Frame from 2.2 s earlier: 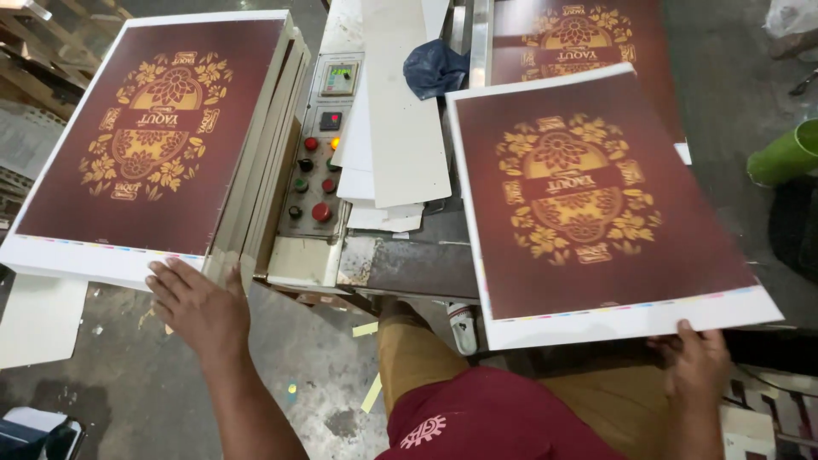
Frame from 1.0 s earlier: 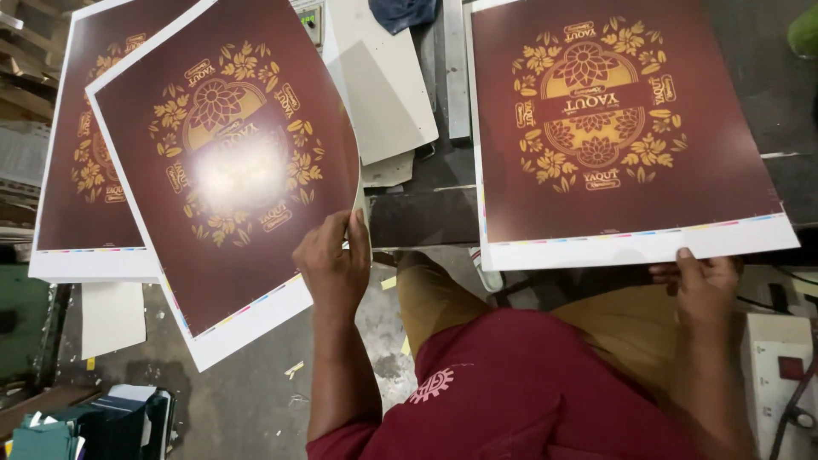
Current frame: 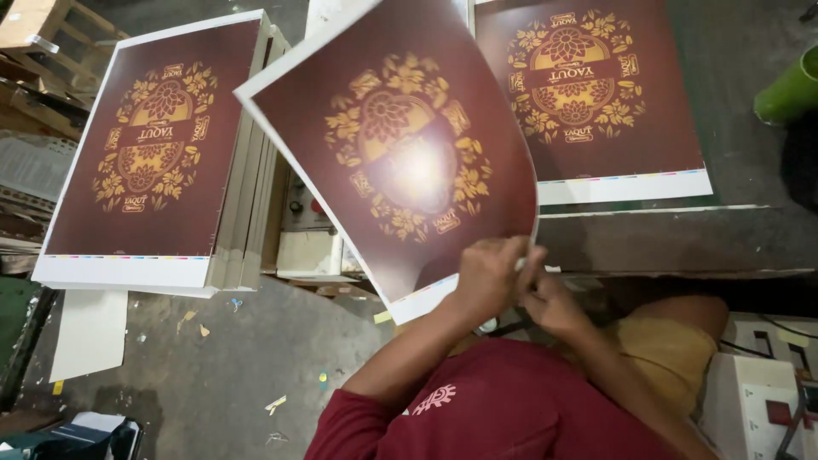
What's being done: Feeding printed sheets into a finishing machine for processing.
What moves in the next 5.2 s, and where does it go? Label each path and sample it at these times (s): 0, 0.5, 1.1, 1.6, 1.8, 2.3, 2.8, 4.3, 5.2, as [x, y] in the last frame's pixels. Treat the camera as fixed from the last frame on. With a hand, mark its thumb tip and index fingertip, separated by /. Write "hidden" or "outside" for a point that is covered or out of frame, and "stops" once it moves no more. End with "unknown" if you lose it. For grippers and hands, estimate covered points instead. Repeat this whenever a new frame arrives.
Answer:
maroon and gold printed sheet: [406, 153] [505, 184] [615, 175] [617, 182] [615, 184] [603, 166] [560, 8] stops
maroon and gold printed sheet: [153, 147] [153, 147] [170, 155] [263, 166] [298, 163] [293, 171] [274, 169] [596, 179] [602, 175]
maroon and gold printed sheet: hidden hidden hidden [125, 174] [125, 174] [125, 174] [125, 174] [158, 156] [273, 175]
left hand: [540, 253]/[527, 243] [294, 226]/[290, 216] [217, 277]/[200, 285] [314, 237]/[309, 251] [356, 234]/[351, 248] [375, 233]/[368, 252] [427, 246]/[420, 243] [180, 263]/[186, 282] [361, 226]/[360, 227]
right hand: [519, 289]/[523, 273] [613, 275]/[607, 267] [705, 303]/[703, 298] [705, 310]/[702, 309] [700, 308]/[698, 303] [671, 281]/[670, 276] [603, 271]/[598, 257] [706, 301]/[700, 297] [706, 311]/[702, 302]

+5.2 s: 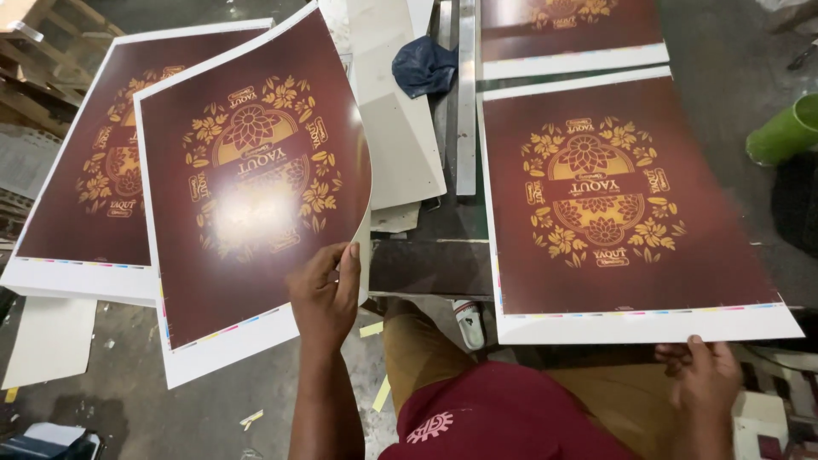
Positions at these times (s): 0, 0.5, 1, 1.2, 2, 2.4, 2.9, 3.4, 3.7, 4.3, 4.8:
maroon and gold printed sheet: [607, 207] [586, 159] [562, 39] [562, 39] [562, 39] [562, 39] [562, 39] [562, 39] hidden hidden hidden
maroon and gold printed sheet: [262, 185] [262, 188] [322, 184] [375, 159] [530, 199] [589, 206] [626, 199] [590, 201] [583, 164] [572, 11] [572, 11]
maroon and gold printed sheet: [100, 166] [100, 166] [100, 166] [100, 166] [100, 166] [100, 166] [172, 163] [228, 178] [237, 185] [267, 197] [437, 190]
left hand: [354, 245]/[352, 245] [361, 248]/[359, 250] [464, 267]/[459, 255] [521, 269]/[514, 258] [220, 263]/[198, 254] [205, 282]/[178, 286] [234, 249]/[230, 267] [317, 253]/[309, 266] [318, 254]/[312, 264] [384, 262]/[378, 265] [549, 305]/[534, 285]
right hand: [692, 337]/[689, 328] [654, 260]/[651, 255] [562, 287]/[559, 268] [509, 309]/[510, 278] [635, 294]/[635, 283] [676, 315]/[677, 303] [699, 328]/[699, 324] [669, 324]/[672, 314] [651, 273]/[652, 264] [595, 266]/[589, 252] [518, 300]/[513, 288]

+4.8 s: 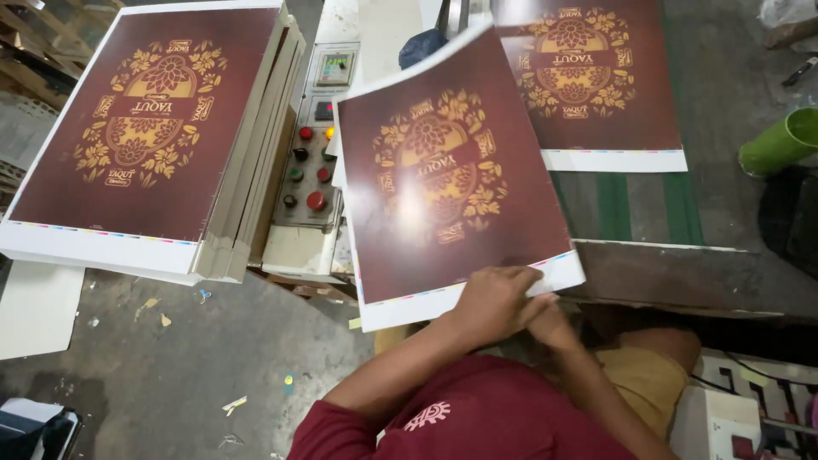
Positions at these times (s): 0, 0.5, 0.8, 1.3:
maroon and gold printed sheet: [445, 179] [548, 188] [598, 197] [607, 208]
maroon and gold printed sheet: [147, 128] [147, 128] [147, 128] [170, 113]
left hand: [549, 296]/[535, 275] [264, 234]/[249, 223] [218, 260]/[161, 259] [191, 252]/[189, 278]
right hand: [516, 297]/[512, 286] [636, 290]/[638, 272] [669, 313]/[677, 296] [678, 329]/[678, 323]

